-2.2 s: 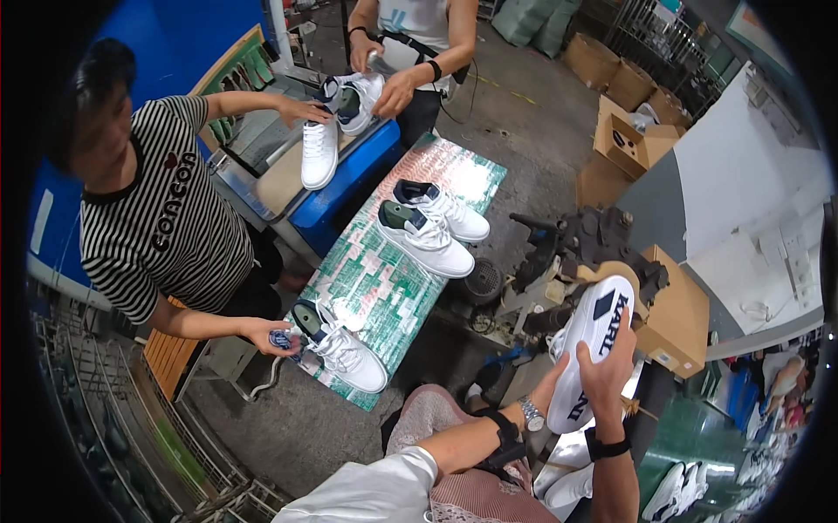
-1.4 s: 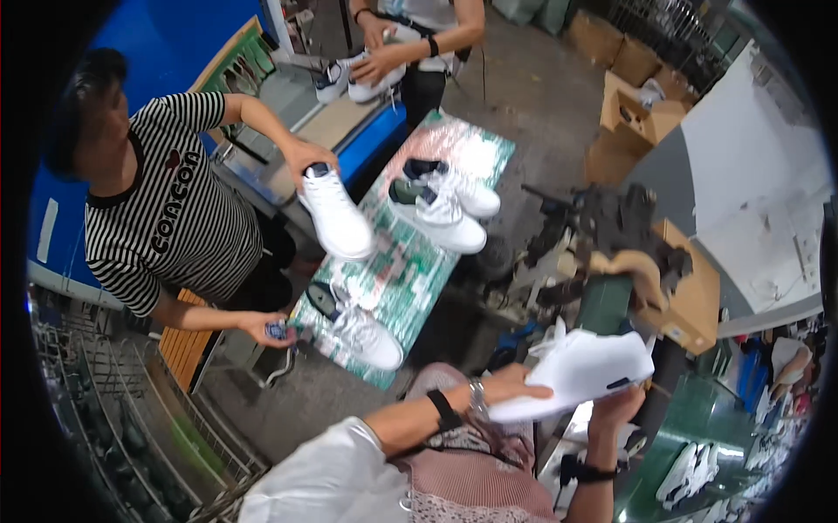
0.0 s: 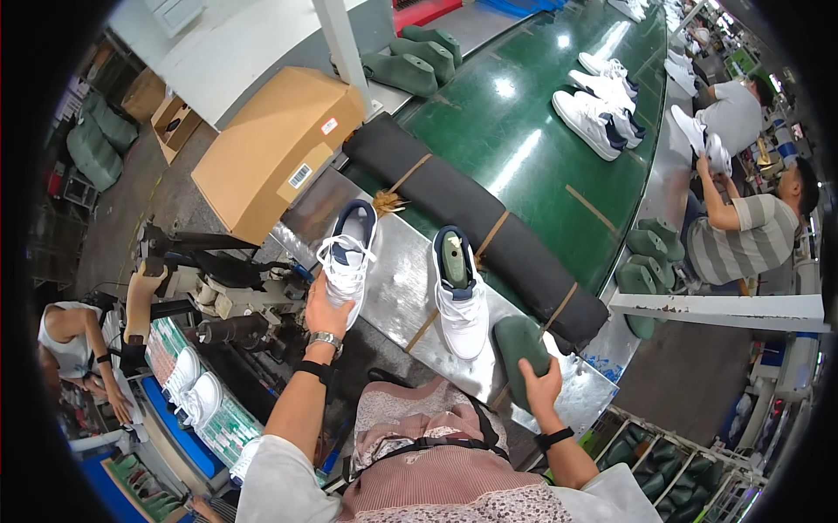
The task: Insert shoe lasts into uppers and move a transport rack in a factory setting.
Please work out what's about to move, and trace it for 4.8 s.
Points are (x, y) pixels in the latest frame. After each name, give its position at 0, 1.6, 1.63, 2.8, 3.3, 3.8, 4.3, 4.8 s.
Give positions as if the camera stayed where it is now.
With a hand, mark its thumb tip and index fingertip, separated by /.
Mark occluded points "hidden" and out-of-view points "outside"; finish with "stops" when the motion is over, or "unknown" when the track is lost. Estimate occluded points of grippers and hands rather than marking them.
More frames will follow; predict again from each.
white sneaker with navy collar: (347, 258) (339, 270) (339, 270) (339, 270) (339, 270) (371, 227) (569, 166) (569, 166)
white sneaker with navy collar: (461, 301) (254, 322) (253, 322) (336, 434) (379, 359) (385, 268) (539, 204) (539, 204)
dark green shoe last: (522, 356) hidden hidden hidden hidden (547, 397) (547, 397) (530, 436)
olive green shoe last: (454, 259) hidden hidden (248, 333) (463, 275) (539, 357) (530, 353) (525, 381)
left hand: (348, 302)/(322, 276) (271, 349)/(296, 331) (278, 353)/(311, 335) (306, 465)/(308, 443) (365, 381)/(344, 350) (387, 276)/(362, 257) (527, 303)/(528, 286) (510, 375)/(506, 374)
right hand: (524, 366)/(545, 351) (216, 355)/(184, 302) (216, 355)/(183, 303) (221, 344)/(225, 339) (448, 355)/(502, 288) (492, 383)/(530, 342) (499, 405)/(496, 413) (485, 418)/(502, 426)

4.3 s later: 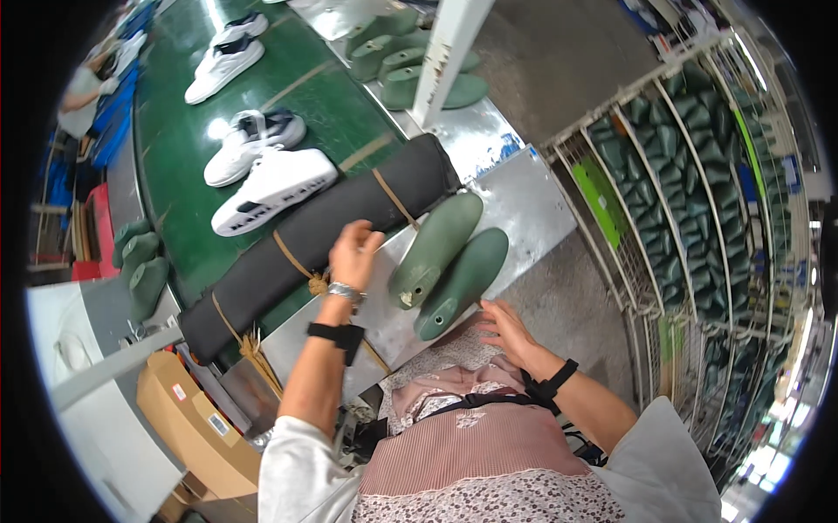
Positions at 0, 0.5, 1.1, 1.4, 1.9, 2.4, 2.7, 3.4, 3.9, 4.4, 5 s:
dark green shoe last: (463, 281) (505, 289) (705, 340) (711, 374) (694, 397) hidden hidden hidden hidden hidden hidden
olive green shoe last: (435, 248) (465, 262) (695, 298) (707, 338) (698, 376) hidden hidden hidden hidden hidden hidden
white sneaker with navy collar: outside outside outside outside outside outside outside outside outside outside (450, 522)
left hand: (374, 239)/(359, 228) (449, 282)/(451, 278) (689, 312)/(682, 303) (703, 338)/(697, 339) (698, 369)/(691, 371) (688, 364)/(685, 353) (647, 338)/(637, 331) (507, 458)/(506, 451) outside outside outside/(445, 521)
right hand: (479, 304)/(495, 295) (482, 332)/(509, 299) (688, 365)/(695, 363) (706, 378)/(700, 389) (698, 394)/(687, 398) (699, 372)/(695, 375) (647, 371)/(643, 370) (554, 354)/(544, 345) outside outside outside

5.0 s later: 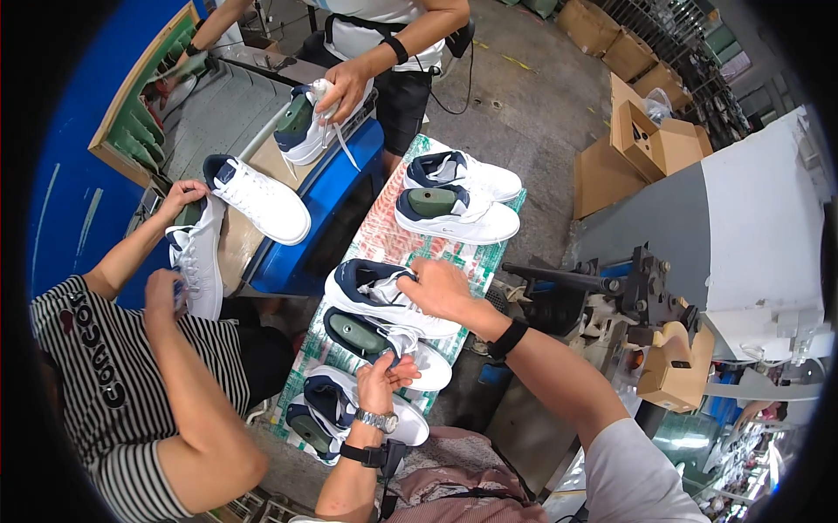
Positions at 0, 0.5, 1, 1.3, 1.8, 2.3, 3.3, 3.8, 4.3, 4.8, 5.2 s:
white sneaker with navy collar: (386, 294) (417, 342) (574, 469) (585, 463) (585, 463) (585, 463) (585, 463) (585, 463) (585, 463) (596, 495) (628, 503)
white sneaker with navy collar: (390, 350) (349, 333) (474, 423) (570, 498) (598, 423) (592, 424) (548, 455) (472, 458) (591, 468) (616, 481) (645, 497)
green shoe last: (357, 335) (411, 362) (472, 388) (597, 478) hidden hidden (611, 420) (605, 464) outside outside hidden
left hand: (389, 353)/(407, 363) (351, 342)/(364, 350) (454, 421)/(456, 430) (553, 511)/(562, 518) (585, 415)/(578, 400) (565, 427)/(569, 424) (511, 456)/(522, 450) (469, 468)/(461, 439) (598, 463)/(618, 450) (599, 500)/(608, 491) outside
right hand: (406, 279)/(420, 280) (471, 378)/(479, 349) (592, 478)/(589, 474) (603, 485)/(581, 464) (617, 427)/(650, 401) (598, 436)/(648, 410) (594, 482)/(611, 457) (617, 470)/(595, 454) outside outside outside

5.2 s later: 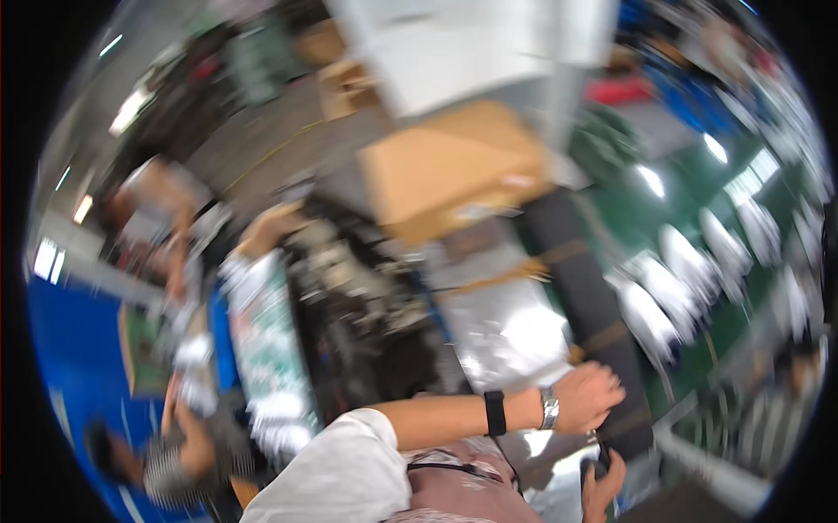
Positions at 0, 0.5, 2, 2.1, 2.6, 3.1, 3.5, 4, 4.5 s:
white sneaker with navy collar: (247, 257) (247, 257) (512, 329) (511, 335) (409, 374) stops
white sneaker with navy collar: (251, 282) (251, 282) (283, 406) (303, 409) (374, 355) (362, 296) (363, 314) (363, 316) (336, 418)
green shoe last: (226, 295) (226, 295) (270, 374) (298, 379) hidden hidden hidden hidden (313, 324)
left hand: (592, 412)/(601, 399) (273, 323)/(289, 328) (273, 446)/(288, 446) (284, 469)/(301, 468) (328, 355)/(339, 350) (394, 340)/(379, 319) (353, 330)/(383, 315) (351, 326)/(384, 311) (323, 442)/(330, 420)
right hand: (588, 468)/(610, 451) (285, 322)/(284, 309) (519, 327)/(531, 311) (499, 330)/(522, 305) (360, 324)/(374, 307) (306, 289)/(337, 253) (324, 312)/(336, 272) (329, 314)/(339, 269) (351, 311)/(338, 330)

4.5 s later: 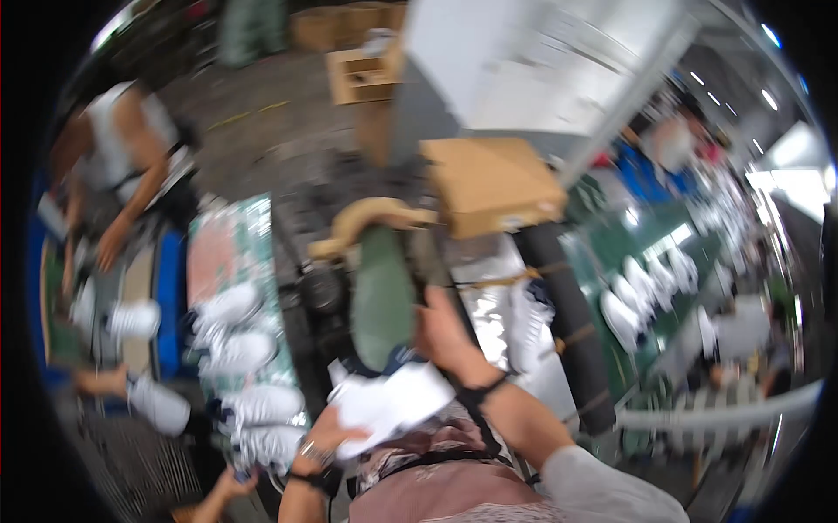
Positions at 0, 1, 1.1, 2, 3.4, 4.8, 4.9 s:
white sneaker with navy collar: (529, 324) (571, 333) (566, 333) (638, 345) stops
white sneaker with navy collar: (390, 405) (520, 336) (517, 335) (654, 319) stops
green shoe last: (382, 295) (547, 470) (544, 470) (570, 463) hidden hidden hidden
white sneaker with navy collar: (259, 404) hidden hidden hidden (326, 325) (553, 350) (553, 350)
white sneaker with navy collar: (266, 445) hidden hidden hidden (283, 403) (469, 333) (455, 302)
left hand: (370, 435)/(370, 410) (540, 341)/(551, 309) (540, 338)/(547, 308) (582, 388)/(586, 385) (256, 401)/(248, 401) (434, 348)/(424, 339) (419, 319)/(409, 311)
right hand: (426, 289)/(392, 309) (564, 479)/(584, 471) (560, 479)/(580, 472) (583, 445)/(596, 433) (339, 379)/(347, 363) (491, 316)/(482, 299) (460, 294)/(472, 263)

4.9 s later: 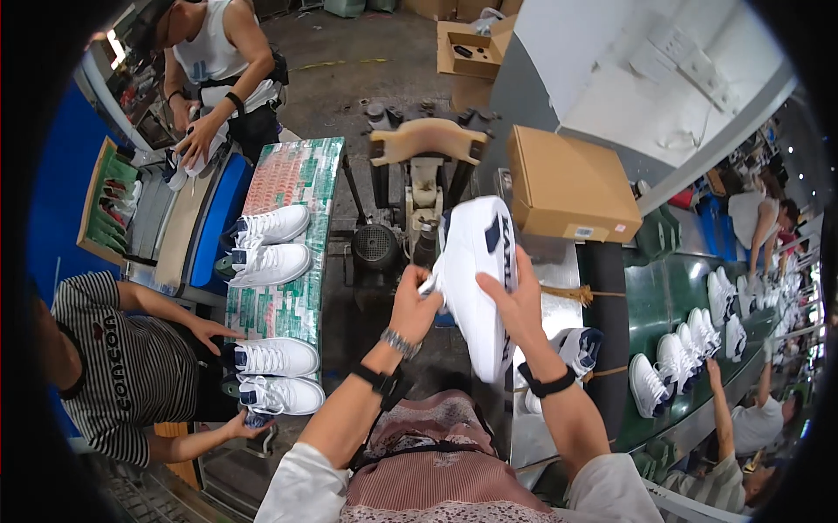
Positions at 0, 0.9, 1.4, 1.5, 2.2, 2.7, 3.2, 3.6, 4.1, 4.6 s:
white sneaker with navy collar: (571, 356) (571, 356) (571, 356) (571, 356) (571, 356) (571, 356) (630, 402) hidden hidden hidden
white sneaker with navy collar: (479, 285) (450, 275) (449, 279) (452, 281) (424, 338) (579, 349) (653, 374) hidden hidden hidden
green shoe last: hidden hidden hidden hidden (441, 278) (544, 444) (541, 453) (548, 454) hidden hidden
white sneaker with navy collar: (272, 357) (272, 357) (272, 357) (272, 357) (272, 357) (272, 357) (272, 357) (272, 357) (272, 357) (274, 338)
white sneaker with navy collar: (279, 395) (279, 395) (279, 395) (279, 395) (279, 395) (279, 395) (279, 395) (279, 395) (279, 395) (257, 382)
left hand: (438, 293)/(430, 282) (425, 275)/(464, 267) (422, 279)/(460, 274) (425, 281)/(460, 277) (392, 363)/(382, 336) (580, 350)/(592, 325) (642, 395)/(656, 399) (557, 399)/(562, 388) (243, 390)/(287, 400) (281, 393)/(297, 394)
right hand: (483, 276)/(505, 248) (432, 269)/(479, 230) (432, 278)/(483, 241) (434, 280)/(487, 245) (458, 316)/(441, 271) (527, 455)/(552, 456) (527, 458)/(550, 458) (544, 456)/(569, 453) (293, 360)/(305, 335) (300, 334)/(304, 332)

